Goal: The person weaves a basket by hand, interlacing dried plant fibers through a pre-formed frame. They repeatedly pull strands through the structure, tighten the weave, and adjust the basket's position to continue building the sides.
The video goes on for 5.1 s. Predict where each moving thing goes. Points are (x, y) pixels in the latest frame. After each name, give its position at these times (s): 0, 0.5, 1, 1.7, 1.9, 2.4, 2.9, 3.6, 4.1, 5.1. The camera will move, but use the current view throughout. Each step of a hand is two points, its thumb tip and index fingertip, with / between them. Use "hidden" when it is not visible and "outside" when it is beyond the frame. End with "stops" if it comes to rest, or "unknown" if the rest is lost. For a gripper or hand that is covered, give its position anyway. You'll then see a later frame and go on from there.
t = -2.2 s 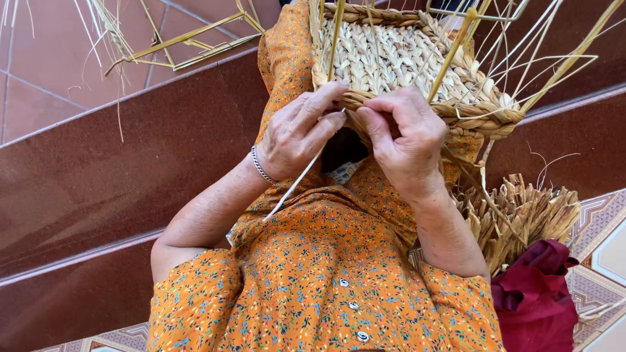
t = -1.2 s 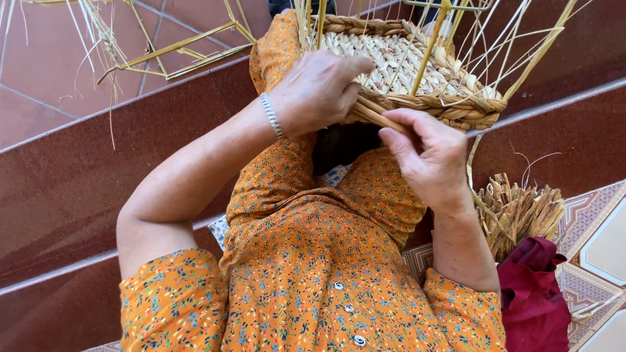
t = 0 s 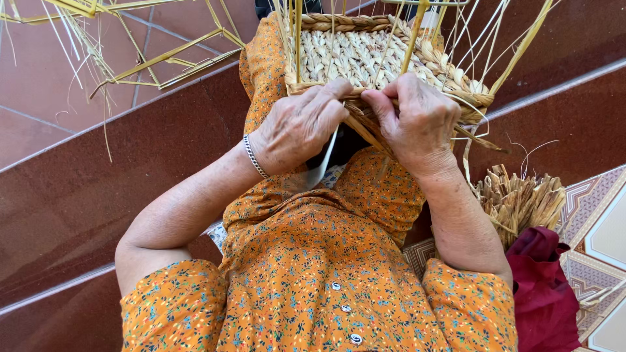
woven basket on frame: (381, 64) (381, 67) (379, 65) (362, 56) (364, 57) (372, 60) (378, 67) (365, 55) (367, 58) (369, 52)
left hand: (338, 115)/(336, 108) (354, 82)/(359, 37) (348, 98)/(372, 82) (360, 88)/(370, 65) (350, 110)/(357, 98) (364, 75)/(354, 65) (361, 79)/(353, 71) (366, 93)/(360, 72) (370, 73)/(362, 42) (392, 71)/(382, 71)
right hand: (362, 93)/(388, 98) (387, 137)/(402, 128) (401, 132)/(409, 117) (392, 92)/(404, 81) (370, 94)/(392, 87) (400, 111)/(412, 114) (375, 146)/(396, 125) (405, 81)/(419, 81) (409, 69)/(412, 49) (401, 71)/(400, 53)

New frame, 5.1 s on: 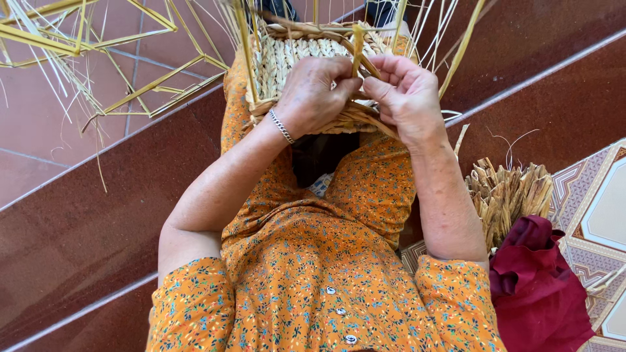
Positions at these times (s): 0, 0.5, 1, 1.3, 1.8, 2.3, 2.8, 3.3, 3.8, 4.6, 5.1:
woven basket on frame: (337, 64) (317, 111) (331, 123) (349, 131) (348, 127) (344, 123) (350, 123) (321, 114) (316, 113) stops
dried fiber strand: hidden hidden hidden hidden hidden (487, 213) (475, 197) (452, 165) (474, 170) (473, 178) hidden
left hand: (361, 79)/(352, 80) (350, 119)/(333, 116) (345, 124)/(338, 119) (338, 122)/(333, 111) (332, 171)/(339, 166) (319, 181)/(335, 177) (325, 193)/(350, 179) (324, 196)/(336, 180) (340, 171)/(353, 146) (350, 160)/(368, 138) (349, 153)/(362, 142)
right hand: (370, 78)/(366, 62) (373, 146)/(372, 144) (398, 147)/(392, 146) (478, 189)/(476, 170) (415, 217)/(417, 220) (482, 203)/(493, 203) outside/(624, 195) (352, 162)/(354, 156) (384, 163)/(395, 145) (388, 163)/(392, 153) (390, 180)/(385, 162)

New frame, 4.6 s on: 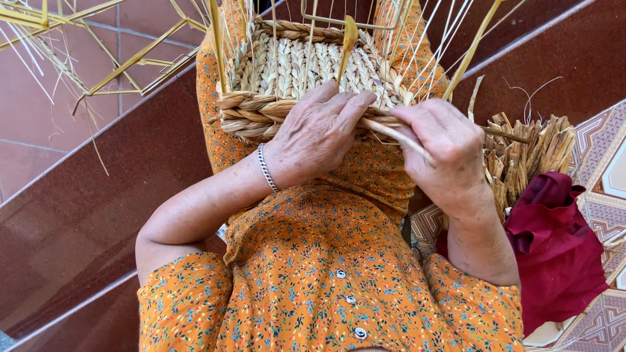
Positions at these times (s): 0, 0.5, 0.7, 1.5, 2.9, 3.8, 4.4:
left hand: (352, 122)/(370, 94) (349, 113)/(363, 100) (352, 121)/(366, 98) (347, 137)/(367, 101) (362, 118)/(344, 94) (360, 128)/(375, 97) (358, 95)/(350, 106)
right hand: (393, 123)/(398, 109) (396, 141)/(390, 121) (404, 141)/(393, 123) (386, 134)/(397, 125) (388, 133)/(389, 121) (412, 122)/(405, 102) (455, 156)/(455, 133)

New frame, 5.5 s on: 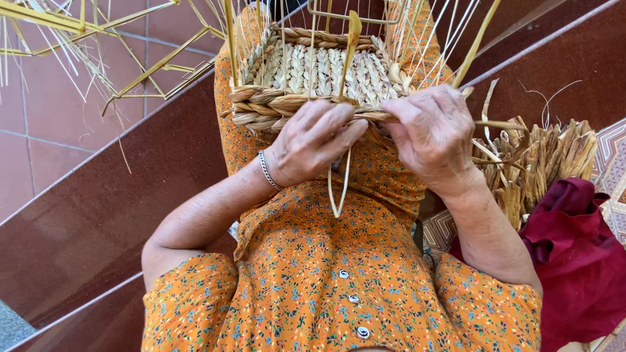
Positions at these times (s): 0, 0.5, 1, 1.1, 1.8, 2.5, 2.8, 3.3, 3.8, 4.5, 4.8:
left hand: (345, 141)/(362, 120) (346, 126)/(355, 113) (364, 105)/(366, 95) (366, 99)/(354, 95) (364, 96)/(366, 90) (365, 142)/(391, 112) (365, 129)/(420, 86) (376, 111)/(384, 92) (375, 118)/(388, 107) (381, 121)/(383, 108) (380, 108)/(372, 94)
right hand: (377, 112)/(386, 95) (367, 96)/(388, 94) (385, 99)/(403, 95) (386, 105)/(402, 106) (387, 161)/(404, 151) (430, 119)/(437, 113) (435, 113)/(443, 106) (455, 116)/(434, 110) (461, 124)/(439, 112) (414, 123)/(439, 110) (403, 114)/(430, 127)

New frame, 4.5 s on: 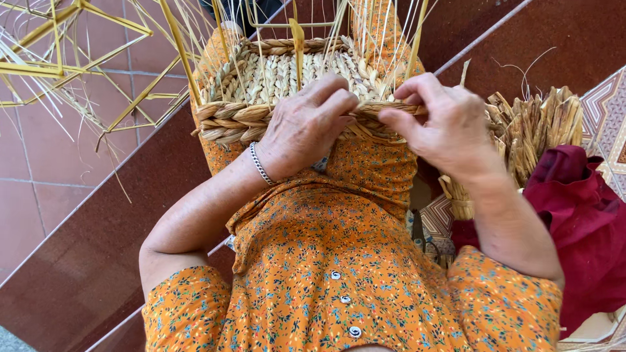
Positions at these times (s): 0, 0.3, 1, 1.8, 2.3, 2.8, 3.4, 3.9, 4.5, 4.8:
left hand: (348, 119)/(347, 106) (347, 106)/(335, 94) (356, 102)/(367, 85) (383, 113)/(383, 80) (384, 116)/(385, 100) (372, 106)/(387, 75) (365, 96)/(357, 90) (374, 96)/(382, 62) (370, 95)/(367, 68) (376, 102)/(377, 84)
right hand: (382, 115)/(404, 100) (372, 108)/(400, 117) (391, 144)/(400, 136) (395, 98)/(395, 84) (404, 95)/(394, 86) (416, 100)/(408, 102) (402, 117)/(411, 113) (433, 150)/(436, 129) (414, 78)/(418, 64) (401, 75)/(390, 52)

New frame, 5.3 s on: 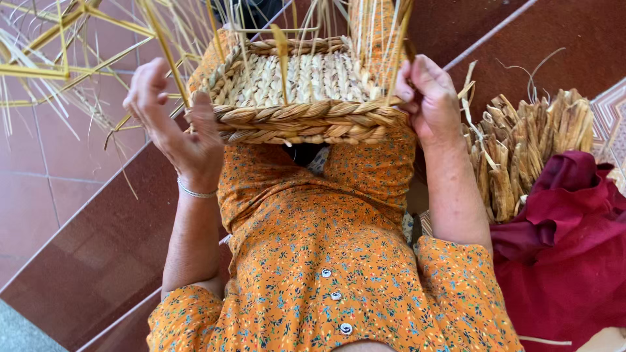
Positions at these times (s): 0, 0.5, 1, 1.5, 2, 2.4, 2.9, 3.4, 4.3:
woven basket on frame: (293, 86) (293, 89) (292, 87) (300, 84) (287, 81) (298, 76) (297, 71) (285, 79) (286, 80)
dried fiber strand: hidden hidden hidden hidden hidden hidden (532, 121) (477, 125) (458, 125)
left hand: (202, 88)/(179, 68) (191, 85)/(214, 98) (193, 98)/(163, 84) (309, 132)/(316, 102) (357, 123)/(381, 80) (359, 102)/(365, 80) (363, 107)/(368, 97) (365, 104)/(370, 77) (364, 103)/(365, 109)
right hand: (421, 61)/(407, 78) (497, 52)/(485, 65) (478, 101)/(471, 112) (399, 120)/(405, 121) (395, 148)/(393, 139) (521, 110)/(520, 108) (534, 114)/(532, 110) (404, 98)/(400, 91) (398, 147)/(402, 126)

